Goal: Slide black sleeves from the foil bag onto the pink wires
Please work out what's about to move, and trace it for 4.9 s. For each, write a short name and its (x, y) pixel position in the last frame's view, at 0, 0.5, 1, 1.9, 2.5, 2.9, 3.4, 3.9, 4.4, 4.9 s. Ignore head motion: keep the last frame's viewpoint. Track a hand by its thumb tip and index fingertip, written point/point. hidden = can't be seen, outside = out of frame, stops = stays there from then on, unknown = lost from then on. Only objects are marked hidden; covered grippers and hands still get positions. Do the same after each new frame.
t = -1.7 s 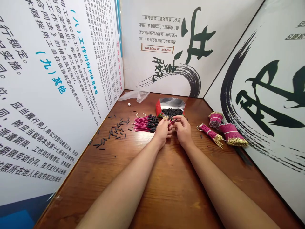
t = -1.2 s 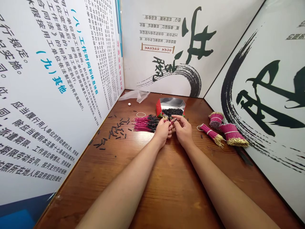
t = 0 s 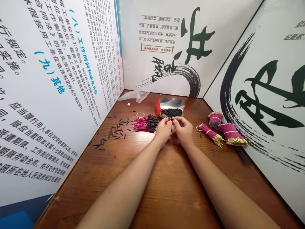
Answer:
right hand: (173, 120)/(172, 120) (175, 120)/(174, 119) (176, 114)/(172, 115) (177, 116)/(177, 118) (173, 115)/(171, 115) (175, 112)/(172, 110) (173, 108)/(173, 108) (180, 118)/(181, 118) (182, 117)/(184, 117) (179, 118)/(180, 118)

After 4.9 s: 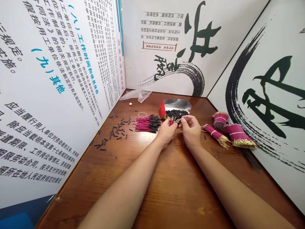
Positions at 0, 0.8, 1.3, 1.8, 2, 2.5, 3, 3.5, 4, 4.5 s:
left hand: (180, 123)/(175, 123) (177, 121)/(172, 122) (177, 122)/(172, 123) (174, 122)/(170, 122) (175, 121)/(170, 122) (175, 121)/(169, 122) (175, 123)/(170, 123) (175, 122)/(170, 123) (177, 124)/(171, 122) (174, 122)/(172, 123)
right hand: (182, 118)/(183, 118) (175, 121)/(179, 119) (180, 122)/(181, 117) (174, 127)/(174, 121) (174, 127)/(174, 122) (176, 126)/(175, 118) (176, 126)/(176, 117) (178, 123)/(176, 115) (180, 120)/(178, 116) (179, 120)/(178, 118)

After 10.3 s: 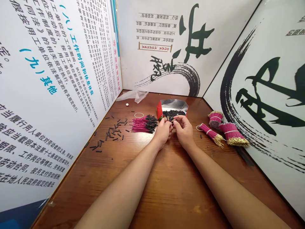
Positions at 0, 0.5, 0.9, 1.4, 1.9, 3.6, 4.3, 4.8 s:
right hand: (174, 121)/(173, 119) (174, 121)/(174, 120) (180, 120)/(178, 115) (172, 127)/(171, 124) (173, 126)/(172, 120) (181, 120)/(179, 120) (183, 120)/(179, 120) (177, 120)/(177, 117)

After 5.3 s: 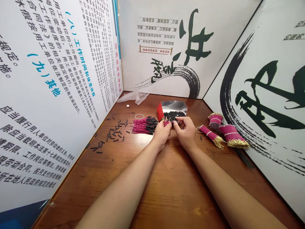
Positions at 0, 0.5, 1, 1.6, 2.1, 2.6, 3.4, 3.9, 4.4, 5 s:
right hand: (175, 122)/(175, 119) (174, 122)/(174, 119) (172, 122)/(173, 119) (178, 121)/(176, 115) (172, 128)/(170, 124) (175, 125)/(172, 120) (180, 119)/(180, 115) (178, 119)/(178, 118) (177, 119)/(176, 118) (173, 122)/(176, 119)

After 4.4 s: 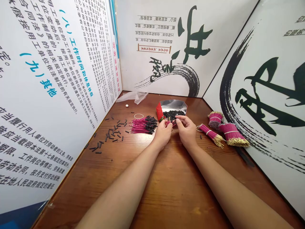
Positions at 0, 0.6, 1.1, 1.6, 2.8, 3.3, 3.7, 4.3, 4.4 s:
left hand: (175, 123)/(171, 124) (172, 122)/(170, 124) (171, 123)/(169, 123) (167, 124)/(169, 125) (166, 122)/(167, 125) (170, 120)/(167, 123) (169, 124)/(166, 123) (173, 124)/(169, 123) (173, 124)/(169, 124)
right hand: (176, 119)/(175, 117) (172, 121)/(175, 118) (178, 120)/(178, 117) (179, 120)/(177, 117) (171, 128)/(169, 126) (172, 125)/(170, 120) (177, 120)/(174, 118) (177, 122)/(176, 121) (177, 121)/(176, 121)

